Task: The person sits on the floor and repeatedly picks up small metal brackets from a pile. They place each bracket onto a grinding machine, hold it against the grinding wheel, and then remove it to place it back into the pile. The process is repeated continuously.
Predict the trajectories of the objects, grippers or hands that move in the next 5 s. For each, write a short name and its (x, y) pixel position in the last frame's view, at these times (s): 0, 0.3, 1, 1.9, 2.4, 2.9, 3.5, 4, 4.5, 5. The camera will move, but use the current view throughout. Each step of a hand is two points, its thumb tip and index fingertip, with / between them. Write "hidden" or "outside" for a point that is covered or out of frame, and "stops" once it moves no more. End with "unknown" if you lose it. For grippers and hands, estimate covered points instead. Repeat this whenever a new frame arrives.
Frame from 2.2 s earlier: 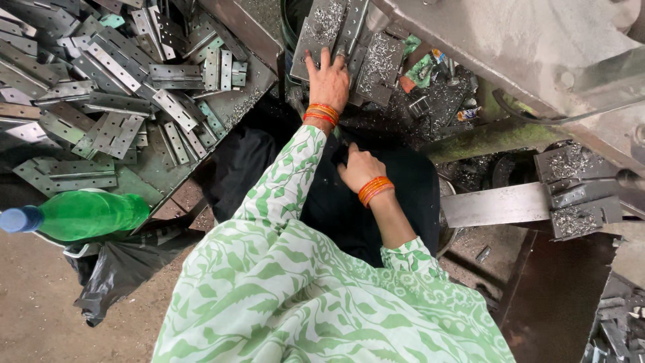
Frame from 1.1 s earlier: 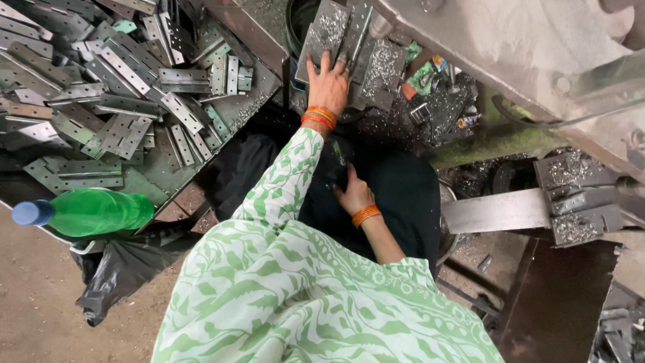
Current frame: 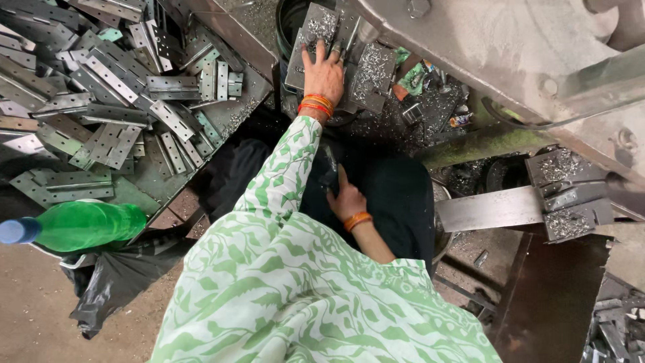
bent crank lever with black grip: (331, 176) (333, 173) (343, 159) (355, 182) (336, 164) (336, 167) (335, 174) (329, 177) (325, 178) (349, 176)
perforated steel hinge: (348, 40) (351, 33) (344, 91) (342, 89) (341, 71) (336, 66) (337, 59) (342, 47) (335, 34) (341, 40)
left hand: (337, 72)/(337, 63) (338, 69)/(338, 57) (327, 113)/(327, 101) (333, 93)/(333, 65) (333, 94)/(331, 88) (333, 88)/(333, 80) (334, 78)/(335, 70) (334, 80)/(335, 73) (336, 75)/(336, 70) (297, 87)/(291, 71)
right hand: (327, 192)/(341, 164) (330, 187)/(343, 160) (337, 171)/(351, 147) (356, 117)/(359, 103) (331, 177)/(345, 149) (330, 181)/(349, 153) (330, 185)/(347, 158) (323, 191)/(339, 165) (318, 192)/(335, 163) (344, 190)/(353, 163)

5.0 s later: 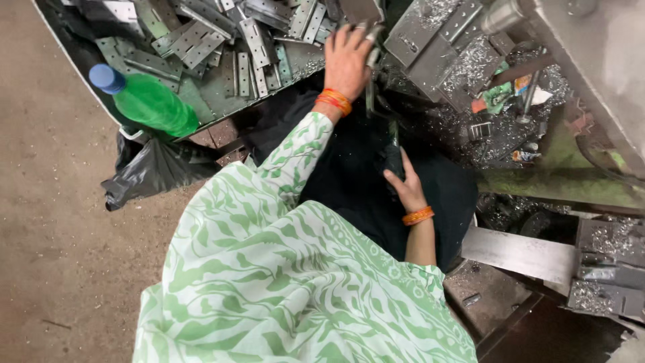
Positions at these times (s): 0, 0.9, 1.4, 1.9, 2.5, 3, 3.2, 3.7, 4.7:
bent crank lever with black grip: (394, 161) (388, 159) (387, 159) (386, 156) (388, 156) (389, 153) (389, 158) (387, 152) (373, 165)
perforated steel hinge: (256, 42) (249, 34) (245, 35) (241, 30) (441, 47) (436, 51) (436, 59) (435, 47) (433, 40)
left hand: (370, 58)/(369, 41) (261, 56)/(235, 42) (253, 52)/(228, 44) (253, 56)/(228, 44) (384, 66)/(404, 46) (402, 92)/(415, 76) (399, 90)/(400, 79) (402, 81)/(400, 74) (401, 68)/(406, 57)
right hand: (388, 174)/(401, 150) (389, 169)/(395, 143) (388, 169)/(394, 144) (387, 168)/(394, 142) (385, 169)/(390, 144) (384, 168)/(390, 142) (385, 170)/(396, 149) (379, 165)/(399, 146) (364, 177)/(386, 154)

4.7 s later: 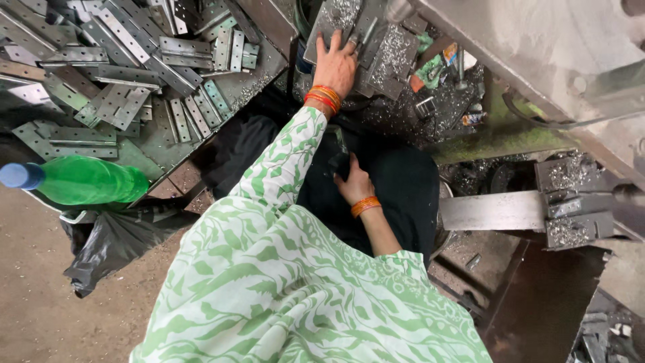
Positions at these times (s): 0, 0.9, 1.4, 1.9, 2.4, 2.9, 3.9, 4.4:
bent crank lever with black grip: (342, 164) (344, 152) (334, 171) (379, 165) (381, 175) (356, 180) (360, 162) (389, 170)
perforated steel hinge: (366, 38) (363, 28) (357, 28) (405, 80) (422, 82) (394, 108) (362, 57) (387, 47)
left hand: (351, 66)/(355, 55) (352, 62)/(352, 55) (343, 66)/(344, 56) (390, 116)/(386, 110) (394, 131)/(394, 120) (372, 106)/(375, 99) (348, 86)/(353, 72) (366, 73)/(367, 68)
right hand: (335, 177)/(353, 151) (339, 162)/(355, 141) (328, 184)/(345, 159) (378, 168)/(391, 152) (382, 177)/(394, 164) (404, 123)/(414, 116) (354, 178)/(372, 149) (380, 187)/(397, 164)

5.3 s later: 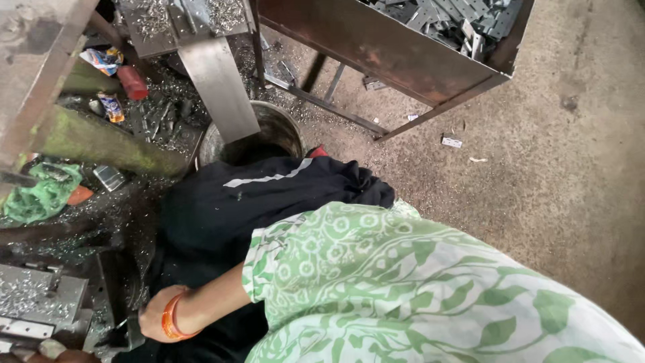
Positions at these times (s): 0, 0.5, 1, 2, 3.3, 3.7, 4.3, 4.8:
bent crank lever with black grip: (131, 328) (152, 326) (149, 334) (148, 331) (161, 322) (150, 321) (137, 339) (136, 337)
perforated steel hinge: (25, 331) outside outside outside outside outside stops
left hand: (66, 330)/(48, 333) outside outside outside outside outside outside outside
right hand: (161, 325)/(156, 314) (175, 324)/(144, 310) (165, 336)/(128, 322) (169, 332)/(129, 319) (181, 325)/(144, 312) (160, 333)/(122, 321) (146, 340)/(111, 327) (149, 338)/(115, 324)

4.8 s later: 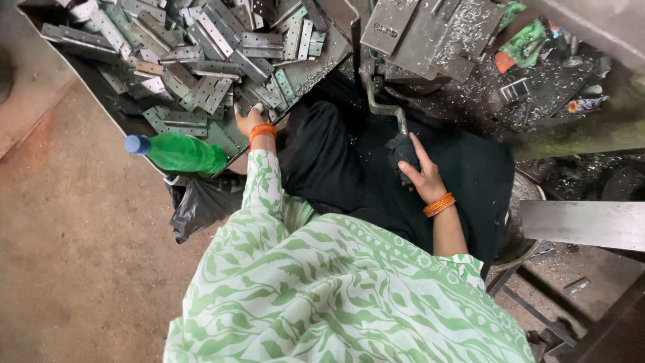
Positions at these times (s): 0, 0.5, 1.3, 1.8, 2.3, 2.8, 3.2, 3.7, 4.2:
bent crank lever with black grip: (402, 153) (407, 153) (404, 139) (392, 159) (390, 169) (394, 159) (395, 164) (391, 171) (402, 151)
perforated steel hinge: (245, 101) (407, 46) (414, 52) (411, 30) (418, 35) (419, 33) (421, 29) (418, 24) (425, 42)
left hand: (258, 107)/(237, 102) (371, 65)/(354, 37) (395, 72)/(392, 70) (393, 70)/(392, 60) (395, 69)/(396, 56) (399, 62)/(399, 54) (396, 64)/(399, 50) (397, 55)/(397, 47) (400, 81)/(398, 67)
right hand: (401, 165)/(413, 134) (401, 166)/(412, 137) (400, 151)/(411, 126) (385, 176)/(405, 145) (384, 183)/(403, 154) (389, 174)/(406, 146) (387, 174)/(407, 145) (383, 181)/(399, 157) (394, 163)/(411, 138)

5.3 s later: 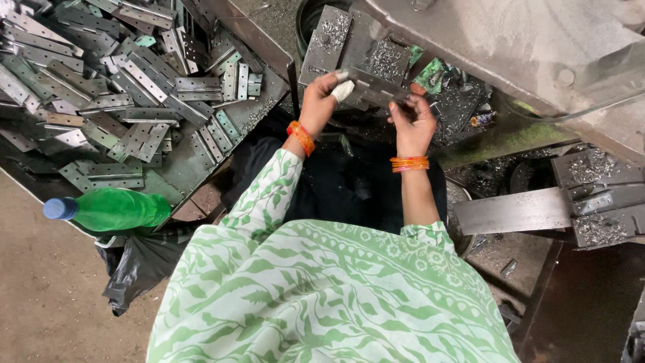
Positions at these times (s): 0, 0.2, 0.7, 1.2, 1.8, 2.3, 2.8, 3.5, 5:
bent crank lever with black grip: (356, 177) (356, 177) (350, 149) (344, 173) (340, 174) (342, 175) (337, 177) (350, 172) (355, 172)
perforated steel hinge: (375, 89) (354, 88) (351, 63) (353, 64) (348, 57) (355, 47) (345, 43) (363, 35) (363, 35)
perforated steel hinge: (207, 146) (207, 146) (207, 146) (207, 146) (207, 146) (207, 146) (207, 146) (207, 146) (352, 72)
left hand: (345, 90)/(346, 73) (335, 91)/(332, 70) (342, 92)/(340, 85) (339, 94)/(342, 80) (337, 84)/(342, 72) (342, 71)/(344, 61) (338, 77)/(339, 69) (243, 119)/(229, 103) (354, 102)/(354, 84)
right hand: (390, 105)/(399, 98) (370, 110)/(371, 99) (347, 159)/(355, 133) (338, 186)/(355, 154) (336, 189)/(351, 157) (338, 188)/(352, 159) (335, 190)/(348, 160) (351, 184)/(359, 153) (352, 187)/(360, 156)

